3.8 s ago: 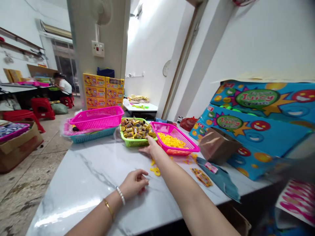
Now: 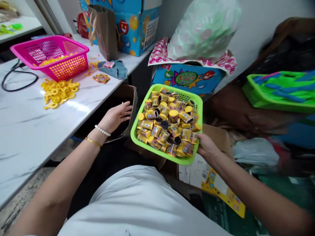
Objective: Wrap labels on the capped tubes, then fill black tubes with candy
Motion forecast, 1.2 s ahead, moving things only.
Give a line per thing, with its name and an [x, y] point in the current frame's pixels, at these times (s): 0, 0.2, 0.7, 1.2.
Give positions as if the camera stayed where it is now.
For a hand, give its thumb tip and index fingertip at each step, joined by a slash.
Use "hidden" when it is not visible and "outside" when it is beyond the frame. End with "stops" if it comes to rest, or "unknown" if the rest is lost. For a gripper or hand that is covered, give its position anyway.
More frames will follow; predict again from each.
green plastic basket: hidden [163, 138] [157, 141] hidden
batch of labeled yellow-capped tubes: hidden [163, 138] [157, 141] hidden
left hand: [126, 103]/[131, 103] [115, 119]/[121, 114] [95, 137]/[99, 126] [64, 156]/[71, 147]

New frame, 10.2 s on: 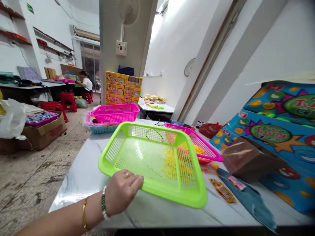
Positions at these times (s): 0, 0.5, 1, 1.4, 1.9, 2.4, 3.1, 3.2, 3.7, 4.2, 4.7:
green plastic basket: [153, 161] [135, 154] [121, 150] [121, 150] [121, 150] [121, 150] [142, 120] [143, 112] [141, 131] [145, 133] [145, 133]
empty pink plastic basket: [116, 113] [116, 113] [113, 107] [116, 105] [133, 142] [135, 150] [157, 114] [153, 107] [145, 122] [147, 124] [147, 124]
left hand: [141, 177]/[144, 179] [131, 173]/[132, 178] [131, 159]/[130, 145] [127, 154]/[124, 140] [93, 134]/[96, 124] [107, 141]/[111, 137] [99, 126]/[100, 123] [111, 134]/[109, 128] [124, 151]/[125, 141] [124, 149]/[126, 142] [128, 152]/[130, 147]

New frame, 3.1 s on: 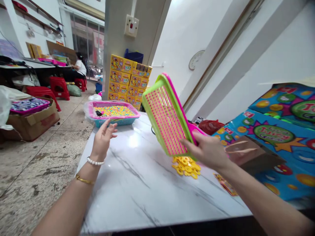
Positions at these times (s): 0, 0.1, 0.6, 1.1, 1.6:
green plastic basket: [166, 119] [162, 108] [151, 128] [154, 129] [154, 129]
empty pink plastic basket: [173, 111] [168, 103] [153, 118] [155, 120] [155, 120]
left hand: [113, 124]/[110, 118] [126, 133]/[121, 124] [140, 151]/[140, 140] [139, 149]/[139, 140] [143, 152]/[143, 146]
right hand: [181, 139]/[191, 146] [174, 121]/[179, 122] [148, 111]/[150, 115] [163, 147]/[163, 150] [164, 156]/[165, 154]

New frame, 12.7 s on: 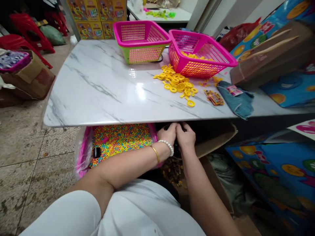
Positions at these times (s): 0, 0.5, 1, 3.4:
handful of black tubes: hidden [174, 132] [103, 139] hidden
right hand: [176, 123]/[178, 121] [174, 133]/[176, 128] [97, 143]/[102, 124] unknown

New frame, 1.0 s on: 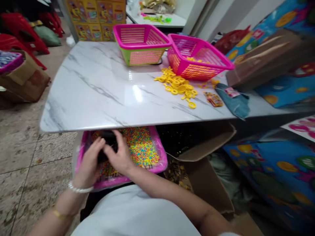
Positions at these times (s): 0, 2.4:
left hand: [108, 139]/[109, 135] [189, 125]/[186, 124]

